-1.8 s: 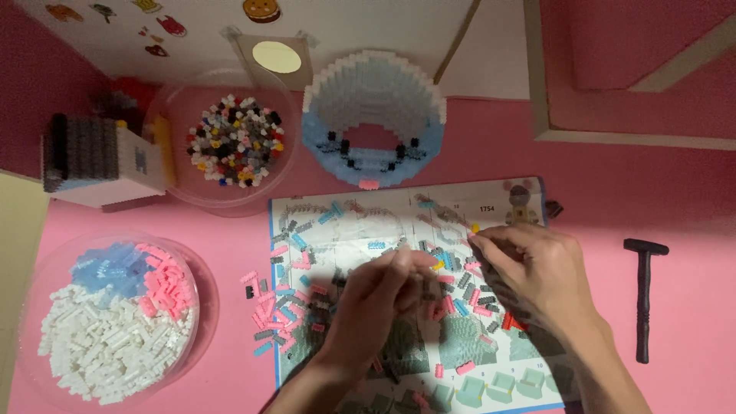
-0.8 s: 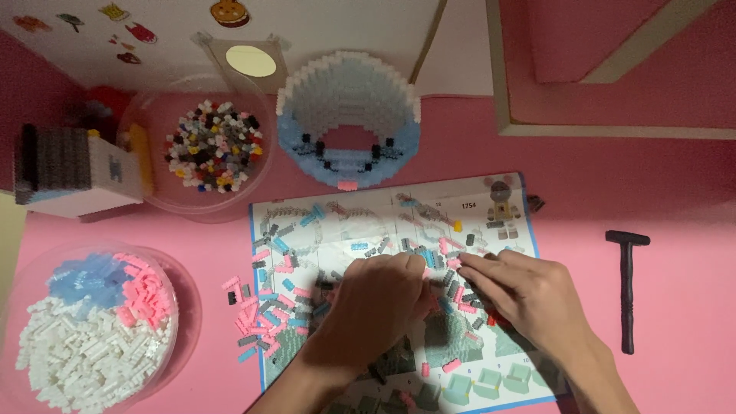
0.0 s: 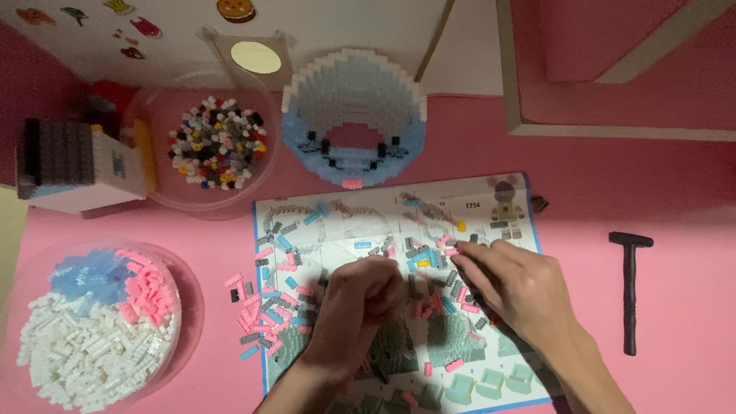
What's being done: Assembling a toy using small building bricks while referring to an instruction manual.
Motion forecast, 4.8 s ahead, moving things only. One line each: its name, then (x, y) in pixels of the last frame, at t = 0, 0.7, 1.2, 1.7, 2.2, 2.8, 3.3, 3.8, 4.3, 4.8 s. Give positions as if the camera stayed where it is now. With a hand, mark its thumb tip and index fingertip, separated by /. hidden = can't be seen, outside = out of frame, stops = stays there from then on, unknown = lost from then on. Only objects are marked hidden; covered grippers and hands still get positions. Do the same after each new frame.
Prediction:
first handful of pink bricks: hidden (537, 263) (529, 254) (521, 245) (523, 267) (526, 292) (509, 310) (492, 327) (550, 306) (550, 312)
left hand: (389, 268)/(369, 297) (395, 259)/(382, 275) (372, 273)/(377, 294) (421, 329)/(414, 318) (411, 318)/(404, 309) (392, 276)/(399, 285) (391, 315)/(392, 325) (384, 334)/(393, 313) (386, 283)/(382, 311) (415, 301)/(397, 331)
right hand: (460, 261)/(461, 245) (537, 232)/(534, 237) (453, 251)/(449, 238) (475, 237)/(476, 233) (483, 328)/(483, 323) (519, 289)/(513, 291) (452, 323)/(452, 302) (445, 313)/(450, 300) (569, 264)/(555, 297) (466, 300)/(470, 275)

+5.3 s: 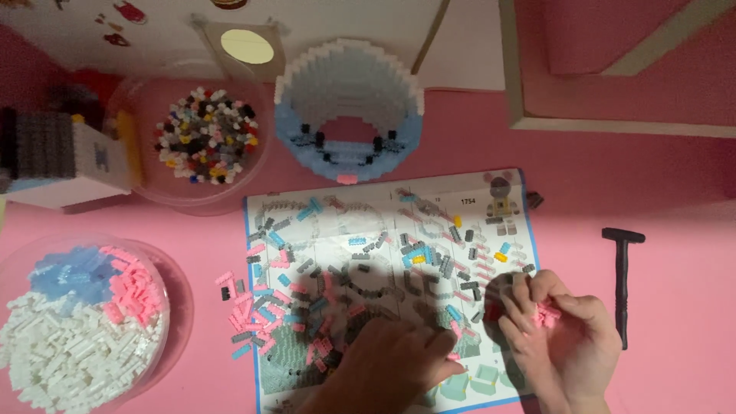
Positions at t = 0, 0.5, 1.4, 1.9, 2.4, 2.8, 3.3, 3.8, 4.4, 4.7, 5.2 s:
first handful of pink bricks: (546, 313) (538, 328) (525, 353) (538, 321) (523, 317) (511, 314) (496, 310) (397, 282) (351, 289) (271, 305) (327, 305)
left hand: (451, 369)/(432, 348) (431, 367)/(424, 347) (414, 384)/(418, 367) (394, 323)/(396, 323) (404, 391)/(408, 392) (399, 398)/(401, 394) (389, 301)/(392, 325) (354, 247)/(401, 243) (304, 255)/(337, 244) (213, 268)/(267, 230) (298, 280)/(336, 233)
right hand: (564, 296)/(547, 301) (458, 347)/(475, 332) (488, 346)/(487, 341) (560, 284)/(530, 315) (476, 381)/(469, 364) (463, 376)/(453, 352) (500, 280)/(492, 292) (472, 286)/(415, 256) (460, 341)/(525, 233) (388, 283)/(381, 263) (361, 289)/(351, 264)

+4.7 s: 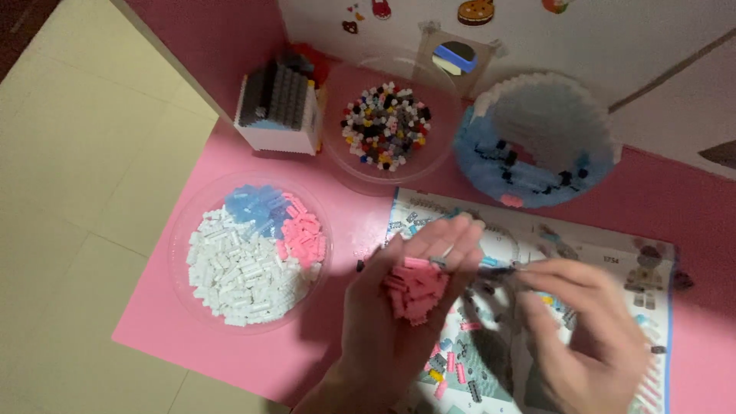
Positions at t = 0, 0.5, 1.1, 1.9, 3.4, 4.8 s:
first handful of pink bricks: (416, 290) (458, 306) (228, 239) (285, 233) hidden hidden
small gray brick: hidden (485, 281) (631, 292) (678, 344) hidden hidden
left hand: (398, 243)/(443, 223) (462, 275)/(499, 244) (190, 208)/(200, 204) (203, 183)/(239, 186) outside (411, 378)/(420, 351)
right hand: (528, 303)/(531, 283) (502, 300)/(503, 276) (649, 301)/(630, 287) (668, 353)/(665, 337) (565, 356)/(576, 341) (425, 357)/(439, 341)

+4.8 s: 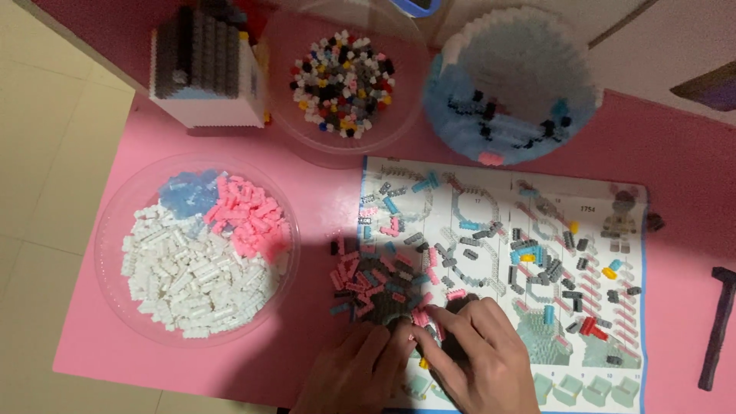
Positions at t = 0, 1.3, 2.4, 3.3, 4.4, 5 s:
second handful of pink bricks: hidden hidden hidden (514, 303) hidden (423, 211)
left hand: (399, 354)/(407, 326) (417, 373)/(411, 350) (350, 342)/(347, 318) (377, 326)/(383, 304) (342, 312)/(341, 299) (348, 302)/(346, 270)
right hand: (413, 334)/(427, 315) (443, 326)/(440, 313) (406, 319)/(410, 293) (544, 274)/(523, 297) (393, 192)/(391, 217) (378, 217)/(374, 219)

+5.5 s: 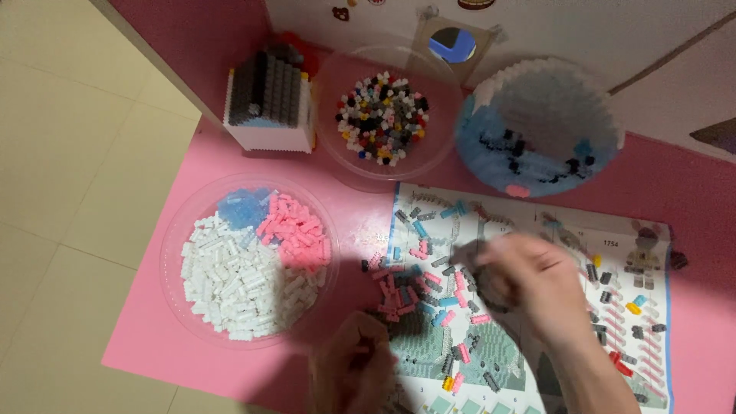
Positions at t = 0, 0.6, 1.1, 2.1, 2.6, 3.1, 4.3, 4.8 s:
second handful of pink bricks: hidden hidden (509, 277) (485, 319) (476, 329) (467, 339) hidden hidden
left hand: (384, 354)/(382, 348) (357, 329)/(376, 341) (393, 328)/(389, 305) (397, 355)/(391, 327) (379, 362)/(388, 337) (350, 346)/(358, 358) (405, 335)/(405, 325) (397, 289)/(382, 271)
right hand: (495, 245)/(489, 257) (432, 262)/(432, 247) (529, 228)/(501, 265) (447, 317)/(454, 321) (488, 311)/(495, 354) (434, 342)/(436, 338) (403, 277)/(399, 262) (491, 242)/(482, 282)

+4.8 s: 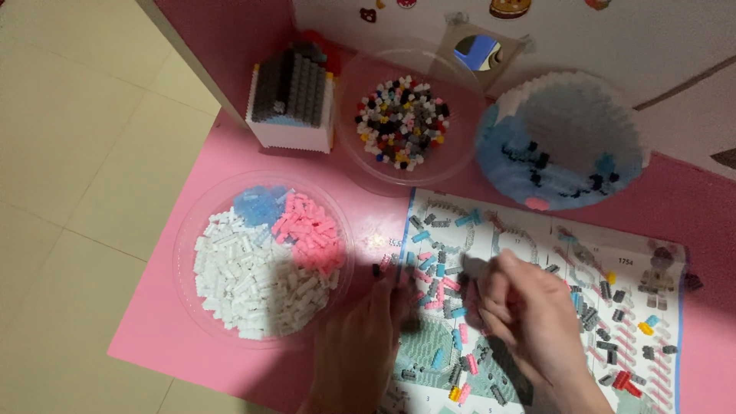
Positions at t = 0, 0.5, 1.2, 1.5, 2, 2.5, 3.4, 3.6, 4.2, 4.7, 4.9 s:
second handful of pink bricks: hidden hidden (503, 308) (535, 323) (505, 305) (355, 384) hidden hidden hidden hidden hidden
left hand: (403, 298)/(389, 279) (426, 350)/(423, 343) (441, 316)/(441, 322) (497, 294)/(511, 260) (483, 264)/(516, 273) (359, 349)/(361, 376) (361, 307)/(384, 362) (367, 301)/(397, 349) (404, 314)/(404, 298) (400, 322)/(396, 317) (408, 323)/(402, 316)
right hand: (503, 258)/(492, 297) (426, 256)/(424, 253) (540, 268)/(528, 266) (609, 318)/(527, 295) (511, 323)/(481, 310) (394, 272)/(392, 260) (427, 285)/(423, 273) (439, 285)/(435, 270) (472, 308)/(470, 296) (433, 301)/(438, 283) (464, 305)/(464, 304)

